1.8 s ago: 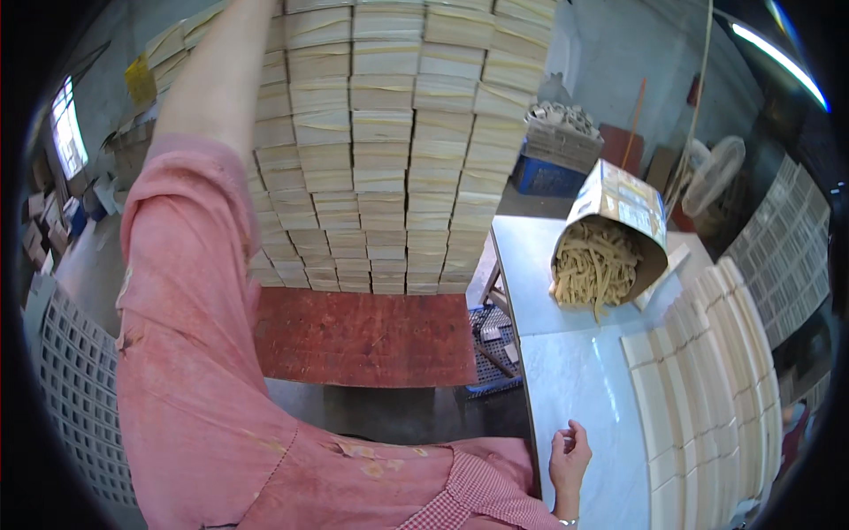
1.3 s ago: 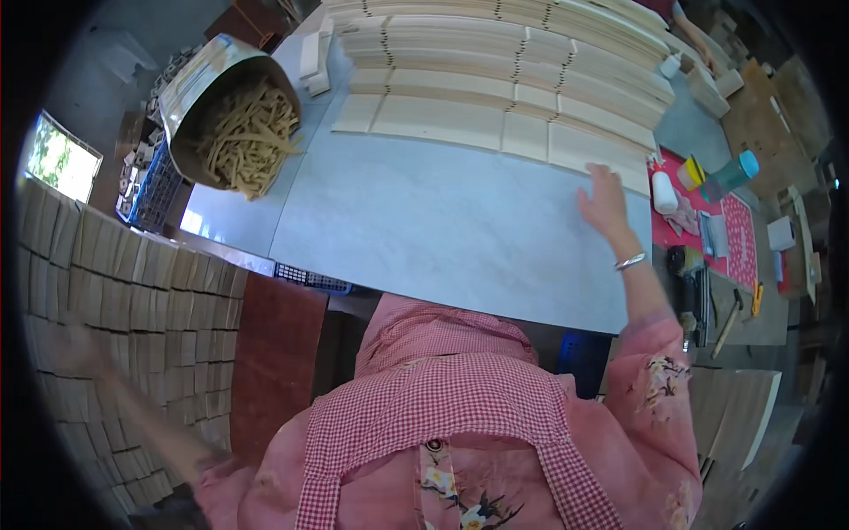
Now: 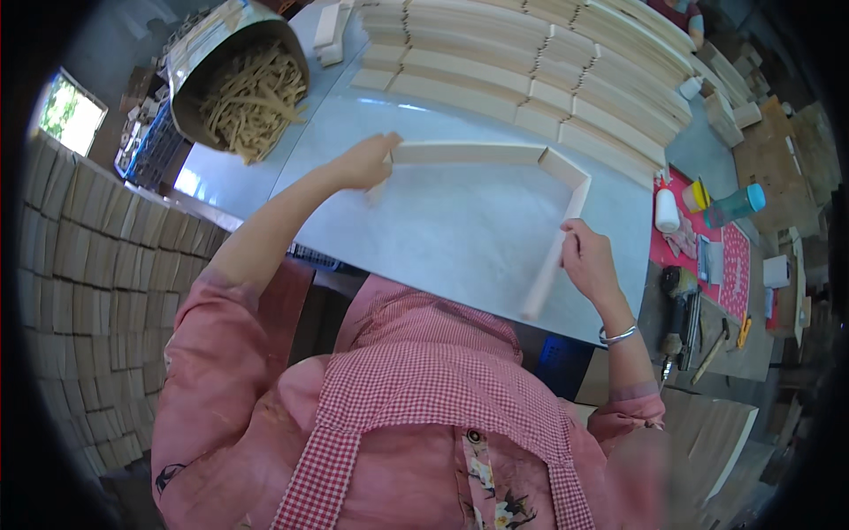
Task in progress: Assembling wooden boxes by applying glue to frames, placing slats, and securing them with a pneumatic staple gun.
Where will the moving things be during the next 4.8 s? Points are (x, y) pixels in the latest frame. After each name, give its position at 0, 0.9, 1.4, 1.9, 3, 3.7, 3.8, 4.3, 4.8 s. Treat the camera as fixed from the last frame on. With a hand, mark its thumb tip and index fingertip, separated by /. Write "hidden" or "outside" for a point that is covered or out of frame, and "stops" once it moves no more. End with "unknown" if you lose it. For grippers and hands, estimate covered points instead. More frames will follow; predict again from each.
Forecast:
folding wooden box frame: (511, 155) (491, 214) (493, 216) (476, 226) (506, 236) (509, 243) (513, 242) (504, 246) (513, 233)
tan rubber band: hidden hidden hidden hidden (477, 136) (435, 216) (445, 227) (498, 260) (498, 260)
left hand: (383, 163)/(396, 147) (417, 220)/(419, 171) (419, 235)/(423, 174) (422, 241)/(431, 187) (439, 259)/(441, 183) (431, 261)/(434, 199) (431, 264)/(437, 200) (420, 265)/(427, 199) (418, 243)/(423, 208)
right hand: (561, 248)/(559, 231) (484, 248)/(493, 241) (430, 238)/(406, 222) (336, 140)/(335, 129) (493, 138)/(494, 137) (426, 273)/(432, 268) (432, 291)/(436, 282) (608, 289)/(615, 253) (581, 286)/(591, 249)

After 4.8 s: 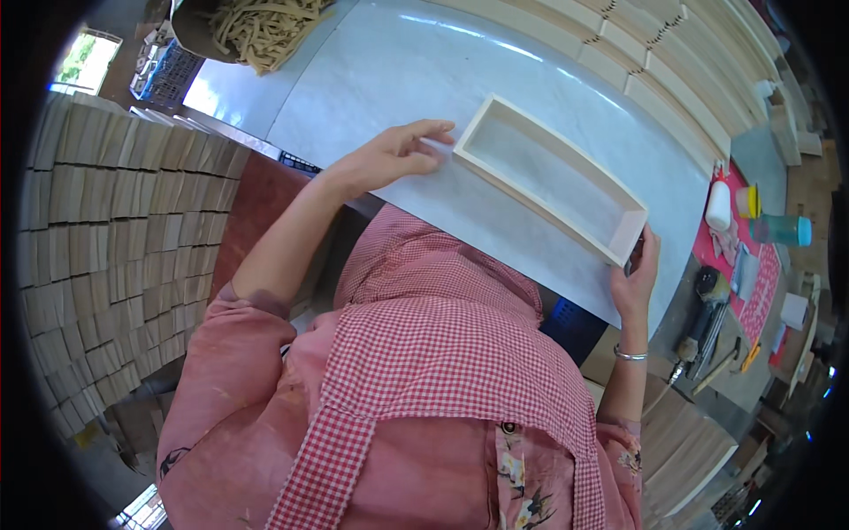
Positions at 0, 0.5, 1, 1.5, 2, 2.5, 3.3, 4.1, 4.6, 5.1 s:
folding wooden box frame: (552, 180) (551, 176) (544, 179) (567, 136) (515, 168) (523, 167) (534, 156) stops
tan rubber band: (533, 209) (535, 203) (543, 206) (613, 135) hidden hidden (453, 108) stops
white glue bottle with red nozzle: (718, 203) (718, 203) (718, 203) (718, 203) (718, 203) (725, 208) (529, 178) (540, 123) (585, 150) (649, 206)
left hand: (442, 176)/(453, 136) (450, 140)/(452, 147) (435, 144)/(440, 146) (444, 73)/(459, 78) (415, 145)/(412, 147) (420, 150)/(419, 143) (512, 243)/(530, 211) (513, 249)/(528, 214) (512, 247)/(527, 215) (508, 246)/(520, 214)
right hand: (615, 258)/(635, 220) (613, 257)/(634, 221) (614, 251)/(634, 226) (667, 224)/(653, 213) (652, 218)/(668, 209) (721, 207)/(731, 222) (531, 196)/(568, 161) (533, 135)/(575, 111) (580, 157)/(620, 144) (647, 210)/(678, 207)

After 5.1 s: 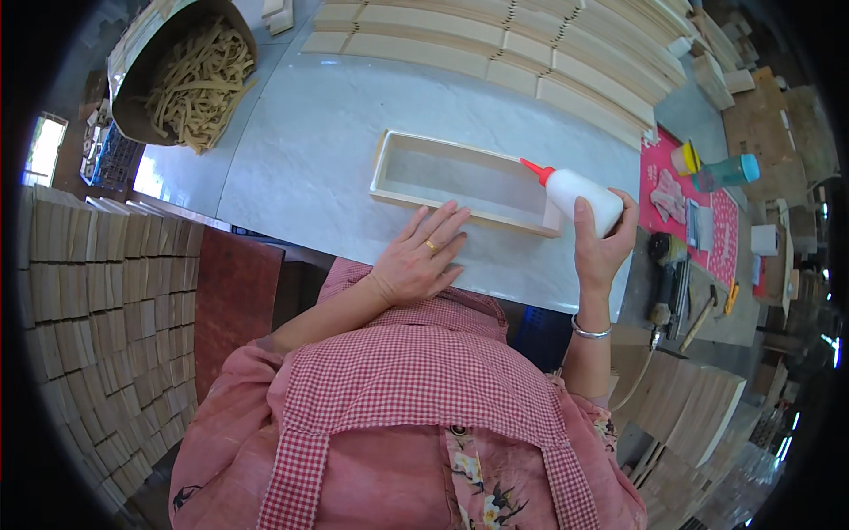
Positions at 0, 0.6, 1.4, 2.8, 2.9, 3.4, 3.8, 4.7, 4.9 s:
white glue bottle with red nozzle: (580, 199) (616, 222) (534, 240) (612, 275) (612, 275) (668, 205) (654, 168) stops
flat wooden panel: hidden hidden hidden hidden hidden hidden hidden (584, 385) (606, 396)
left hand: (457, 269)/(461, 238) (456, 266)/(459, 237) (461, 267)/(465, 236) (457, 266)/(457, 233) (457, 266)/(457, 234) (449, 269)/(449, 239) (434, 267)/(437, 237) (428, 250)/(433, 224) (431, 250)/(437, 225)
right hand: (578, 202)/(609, 191) (614, 225)/(642, 218) (541, 248)/(568, 227) (617, 278)/(638, 269) (616, 277)/(638, 269) (661, 209)/(675, 223) (651, 193)/(663, 184) (568, 367)/(562, 386) (584, 379)/(582, 404)

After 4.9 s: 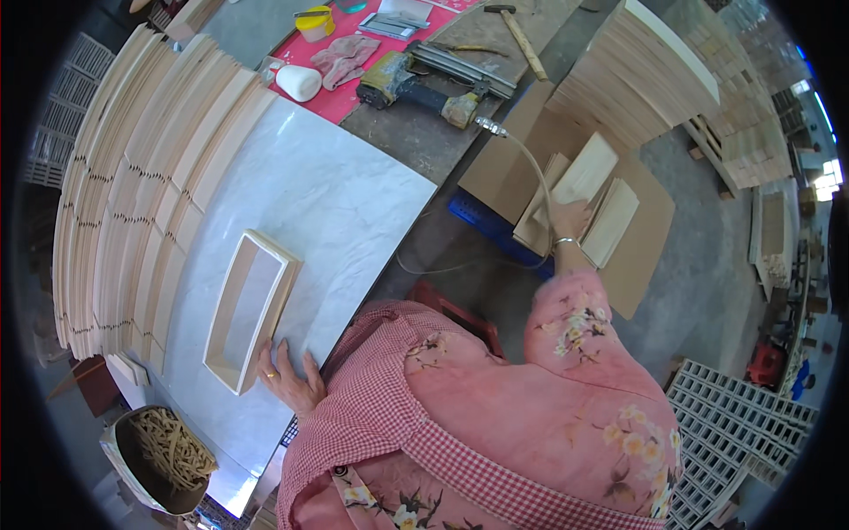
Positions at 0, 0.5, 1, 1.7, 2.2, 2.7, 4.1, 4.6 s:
flat wooden panel: (581, 176) (426, 76) (234, 329) (243, 325) (251, 307) (249, 312) (243, 317) (251, 315)
yellow pneumatic staple gun: (423, 86) (423, 86) (423, 86) (423, 86) (423, 86) (423, 86) (423, 86) (433, 70)
left hand: (306, 355)/(286, 344) (300, 361)/(279, 356) (257, 386)/(244, 385) (254, 387)/(246, 386) (253, 391)/(246, 389) (255, 394)/(249, 392) (293, 284)/(262, 281) (291, 275)/(262, 273)
right hand: (549, 197)/(580, 205) (443, 156)/(458, 76) (270, 282)/(206, 288) (283, 277)/(229, 278) (296, 233)/(282, 226) (311, 251)/(312, 249) (301, 202)/(295, 183) (449, 92)/(447, 62)

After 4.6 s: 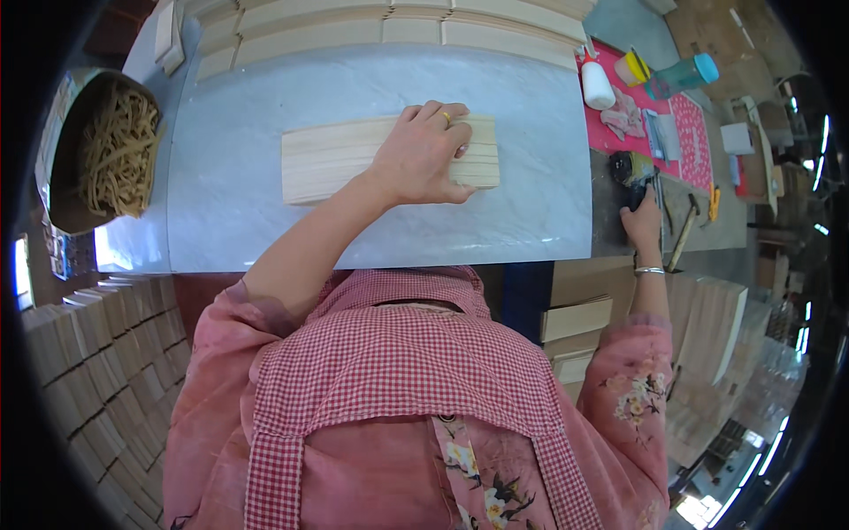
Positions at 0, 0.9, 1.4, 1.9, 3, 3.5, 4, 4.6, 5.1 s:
folding wooden box frame: hidden hidden hidden hidden hidden (407, 193) (451, 181) (449, 183) (377, 173)
flat wooden panel: (385, 159) (405, 162) (403, 163) (403, 167) (401, 169) (402, 155) (462, 139) (463, 142) (457, 136)
yellow pneumatic staple gun: (637, 183) (563, 213) (564, 193) (551, 175) (545, 112) (578, 177) (550, 188) (545, 190) (465, 199)
left hand: (461, 181)/(448, 151) (474, 180)/(470, 141) (474, 180)/(471, 142) (473, 180)/(469, 144) (472, 184)/(469, 144) (320, 194)/(315, 154) (384, 181)/(377, 146) (387, 181)/(375, 150) (373, 193)/(358, 153)
right hand: (628, 204)/(646, 190) (557, 245)/(562, 245) (554, 223)/(556, 233) (545, 210)/(547, 223) (547, 150)/(559, 159) (573, 209)/(581, 219) (547, 226)/(555, 235) (540, 225)/(545, 236) (474, 243)/(484, 232)

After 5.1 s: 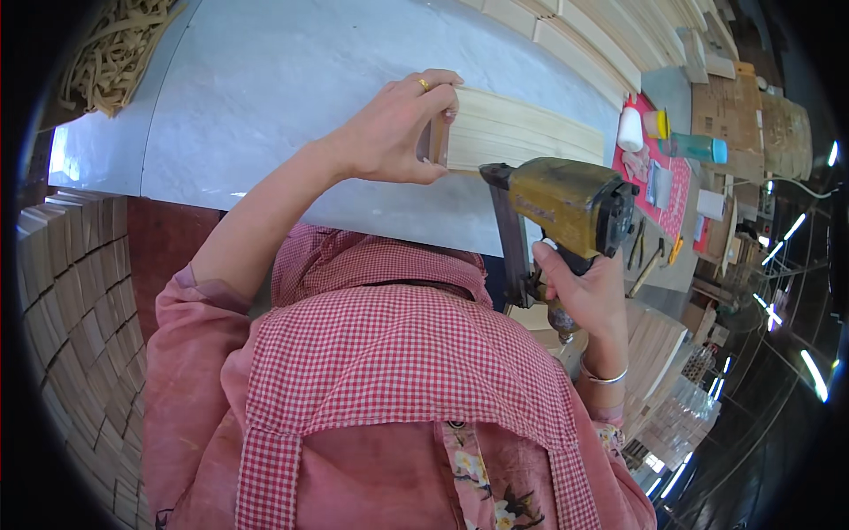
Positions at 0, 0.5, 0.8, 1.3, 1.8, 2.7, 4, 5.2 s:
folding wooden box frame: (439, 140) (442, 139) (442, 133) (441, 141) (445, 139) hidden (432, 121) (443, 133)
flat wooden panel: (521, 134) (526, 130) (519, 119) (504, 112) (492, 144) (492, 144) (537, 148) (515, 138)
yellow pneumatic staple gun: (560, 212) (558, 191) (556, 177) (536, 153) (554, 112) (617, 122) (646, 158) (625, 251)
left hand: (431, 161)/(439, 116) (439, 164)/(451, 111) (441, 164)/(470, 79) (442, 165)/(468, 71) (442, 123)/(418, 69) (475, 135)/(463, 90) (511, 170)/(525, 131) (424, 86)/(425, 87)

